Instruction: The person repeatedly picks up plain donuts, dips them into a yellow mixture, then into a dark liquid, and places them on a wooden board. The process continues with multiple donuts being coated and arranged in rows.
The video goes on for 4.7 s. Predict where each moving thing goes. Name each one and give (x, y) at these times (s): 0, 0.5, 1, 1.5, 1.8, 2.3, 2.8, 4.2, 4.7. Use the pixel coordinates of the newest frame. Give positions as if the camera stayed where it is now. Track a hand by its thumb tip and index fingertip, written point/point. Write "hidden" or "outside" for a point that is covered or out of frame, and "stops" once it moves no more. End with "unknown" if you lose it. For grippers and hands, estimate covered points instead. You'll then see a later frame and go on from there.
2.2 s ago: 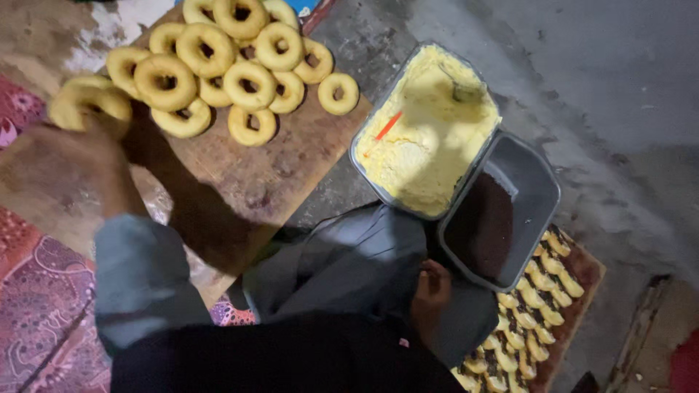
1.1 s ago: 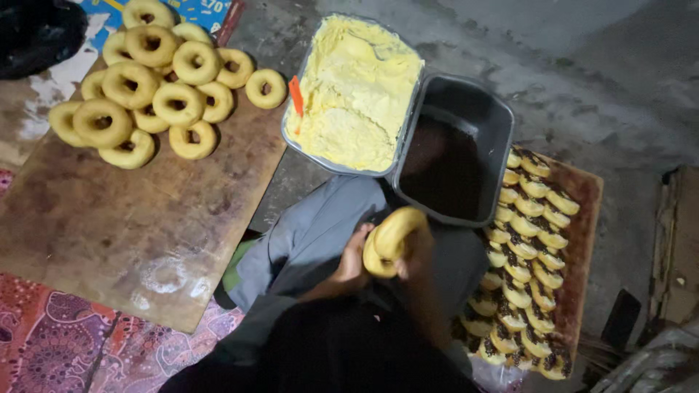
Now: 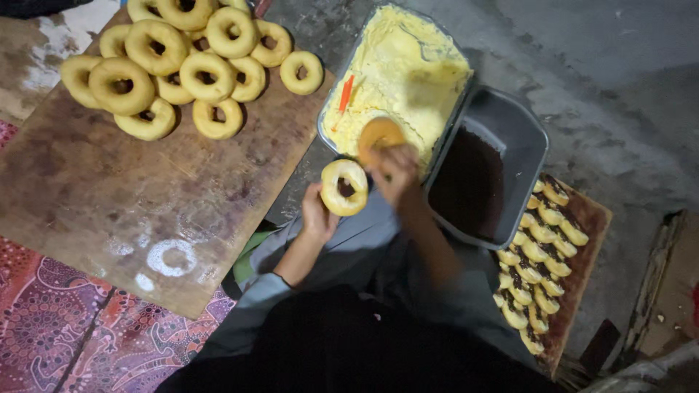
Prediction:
ring donut: (381, 142) (386, 168) (380, 217) (450, 216) (418, 216) (457, 191) (498, 225) (568, 372) (568, 372)
ring donut: (344, 188) (347, 201) (361, 221) (387, 223) (401, 208) (417, 227) (409, 222) (415, 239) (466, 192)
left hand: (319, 181)/(338, 177) (324, 184)/(345, 180) (348, 201)/(371, 199) (364, 199)/(389, 200) (379, 191)/(402, 192) (394, 205)/(417, 213) (388, 198)/(410, 206) (409, 208)/(418, 221) (415, 202)/(430, 212)
right hand: (368, 173)/(367, 155) (370, 197)/(377, 174) (389, 246)/(397, 222) (444, 242)/(454, 220) (442, 249)/(441, 219) (464, 201)/(461, 190) (537, 237)/(530, 227) (450, 229)/(433, 218) (459, 192)/(463, 177)

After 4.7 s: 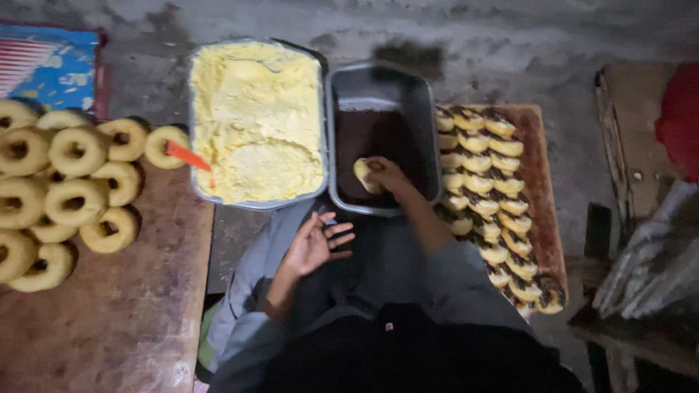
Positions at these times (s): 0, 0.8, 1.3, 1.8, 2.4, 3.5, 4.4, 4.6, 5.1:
ring donut: (370, 175) (480, 221) (547, 276) (540, 278) stops
ring donut: (74, 203) (74, 203) (74, 203) (74, 203) (74, 203) (85, 171) (221, 159) (202, 180) (201, 193)
ring donut: (76, 152) (76, 152) (76, 152) (76, 152) (76, 152) (59, 165) (220, 233) (217, 224) (221, 218)
left hand: (315, 214)/(334, 215) (294, 221)/(318, 221) (301, 207)/(323, 209) (304, 208)/(324, 209) (211, 221)/(229, 217) (95, 172)/(49, 170) (185, 235)/(201, 220) (177, 226)/(202, 210) (187, 228)/(212, 210)
right hand: (367, 177)/(365, 161) (502, 235)/(497, 228) (572, 284)/(570, 278) (551, 295)/(561, 293) (381, 234)/(377, 230) (322, 232)/(315, 226) (236, 185)/(228, 166) (221, 204)/(213, 186) (228, 214)/(219, 193)

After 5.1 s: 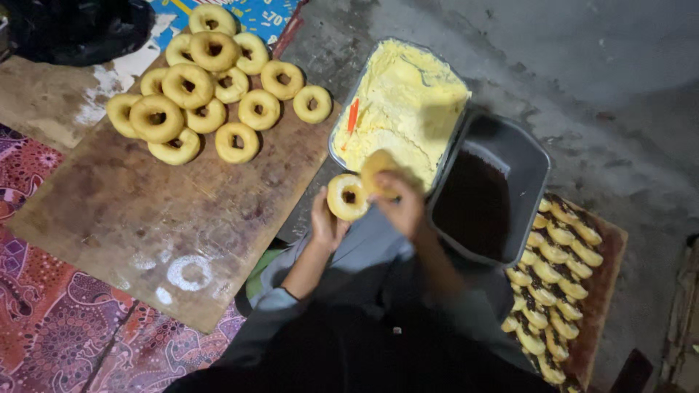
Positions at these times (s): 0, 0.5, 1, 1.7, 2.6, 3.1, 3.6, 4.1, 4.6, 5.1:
ring donut: (380, 175) (381, 217) (447, 202) (468, 182) (595, 339) (601, 362) stops
ring donut: (348, 196) (359, 208) (395, 219) (403, 222) (397, 219) (408, 217) (418, 254) (478, 183) (475, 196) (570, 304)
left hand: (326, 193)/(349, 187) (336, 196)/(362, 193) (359, 205)/(384, 200) (368, 209)/(394, 209) (362, 200)/(379, 200) (375, 195)/(392, 203) (398, 222)/(411, 233) (407, 208)/(423, 216) stops
right hand: (373, 198)/(378, 179) (378, 236)/(379, 217) (409, 219)/(422, 198) (457, 189)/(462, 177) (594, 358)/(598, 349) (606, 381)/(612, 383) (467, 267)/(461, 250) (486, 188)/(492, 181) (488, 198)/(481, 189) (575, 323)/(574, 313)

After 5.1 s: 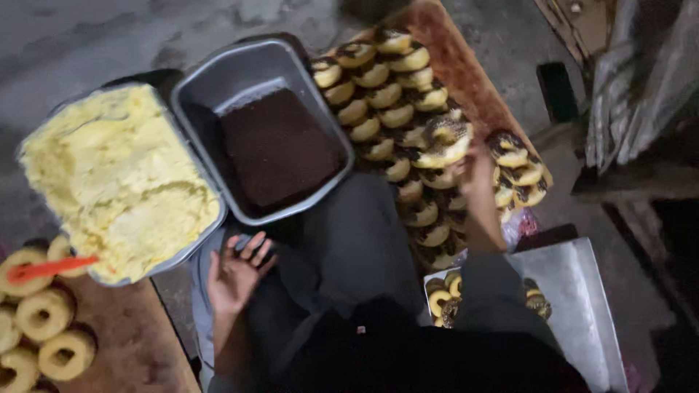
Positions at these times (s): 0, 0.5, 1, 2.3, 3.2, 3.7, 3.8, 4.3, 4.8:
ring donut: (444, 143) (497, 137) stops
ring donut: (66, 255) (66, 255) (66, 255) (66, 255) (35, 290) (60, 342) (122, 329) (181, 321) (64, 277)
ring donut: (66, 356) (66, 356) (66, 356) (66, 356) (66, 356) (68, 337) (129, 320) (199, 303) (164, 303)
left hand: (213, 253)/(235, 238) (217, 238)/(244, 226) (217, 237)/(244, 226) (192, 257)/(218, 235) (56, 284)/(41, 299) (84, 324)/(56, 351) (144, 314)/(122, 333) (169, 315)/(184, 301) (130, 327)/(146, 302)
right hand: (468, 147)/(461, 140) (516, 136)/(517, 139) (496, 178)/(519, 140) (341, 228)/(339, 208) (327, 228)/(327, 206) (319, 237)/(322, 219) (301, 257)/(299, 236) (217, 326)/(205, 300) (116, 280)/(95, 272)

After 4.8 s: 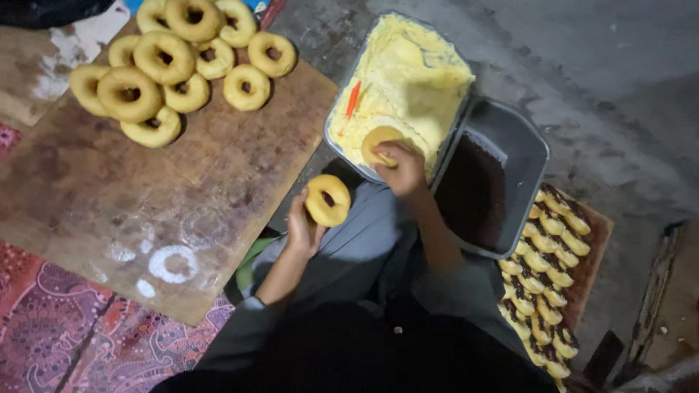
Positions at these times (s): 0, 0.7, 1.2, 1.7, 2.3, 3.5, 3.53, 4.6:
ring donut: (384, 147) (348, 203) (388, 226) (431, 221) (414, 222) (570, 280) (579, 286) (598, 313)
ring donut: (328, 200) (329, 201) (360, 214) (368, 217) (368, 204) (363, 208) (361, 206) (407, 257)
left hand: (304, 191)/(323, 187) (311, 186)/(339, 182) (351, 210)/(362, 196) (348, 210)/(370, 201) (358, 201)/(378, 195) (356, 196)/(372, 195) (353, 195)/(368, 194) (411, 234)/(421, 234)
right hand: (368, 170)/(370, 154) (357, 222)/(355, 204) (382, 239)/(393, 212) (402, 235)/(415, 211) (404, 252)/(407, 218) (571, 300)/(574, 291) (580, 308)/(585, 299) (488, 273)/(474, 254)

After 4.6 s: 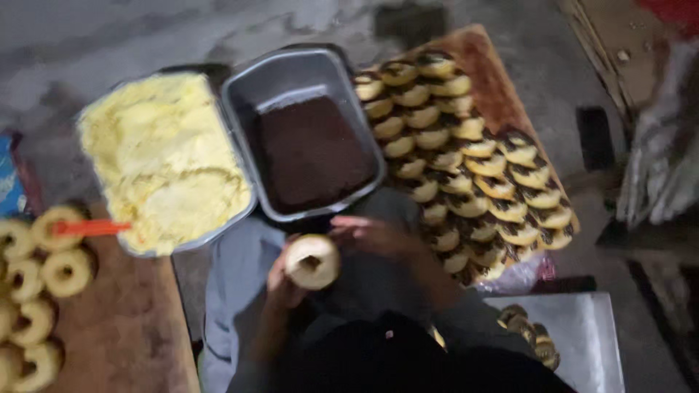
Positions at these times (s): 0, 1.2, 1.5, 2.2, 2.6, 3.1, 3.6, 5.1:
ring donut: (312, 262) (381, 183) (480, 156) (498, 127) (503, 136) stops
ring donut: (67, 272) (67, 272) (67, 272) (67, 272) (67, 272) (36, 258) (34, 219) (134, 244)
ring donut: (60, 228) (60, 228) (60, 228) (60, 228) (60, 228) (60, 228) (34, 211) (157, 292)
left hand: (282, 252)/(298, 239) (235, 256)/(255, 242) (231, 253)/(256, 239) (237, 246)/(264, 232) (227, 243)/(251, 233) (26, 257)/(11, 271) (23, 215)/(8, 240) (123, 308)/(147, 280)
right hand: (362, 229)/(345, 220) (400, 170)/(388, 169) (498, 157)/(496, 151) (519, 131)/(521, 132) (369, 208)/(365, 203) (317, 232)/(318, 226) (320, 229)/(325, 224) (152, 266)/(124, 260)

